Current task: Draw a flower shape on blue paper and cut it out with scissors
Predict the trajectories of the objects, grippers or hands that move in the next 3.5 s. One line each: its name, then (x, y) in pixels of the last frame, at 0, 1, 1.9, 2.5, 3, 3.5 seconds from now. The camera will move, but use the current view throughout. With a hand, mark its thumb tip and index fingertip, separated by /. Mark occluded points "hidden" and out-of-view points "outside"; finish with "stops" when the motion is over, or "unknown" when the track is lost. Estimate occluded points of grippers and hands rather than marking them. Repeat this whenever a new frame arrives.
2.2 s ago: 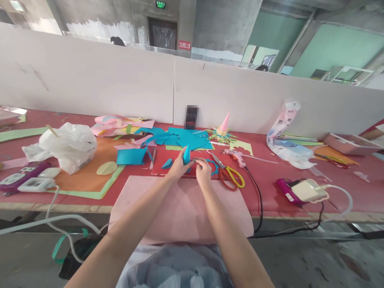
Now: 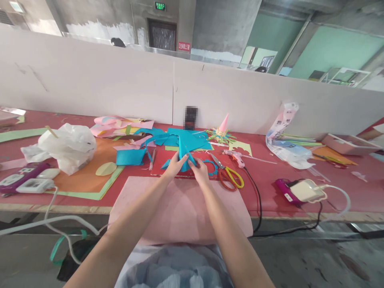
left hand: (187, 154)/(188, 150) (190, 157)/(186, 147) (190, 163)/(190, 148) stops
right hand: (190, 161)/(190, 158) (196, 160)/(194, 157) (193, 161)/(190, 160) (198, 159)/(195, 159) stops

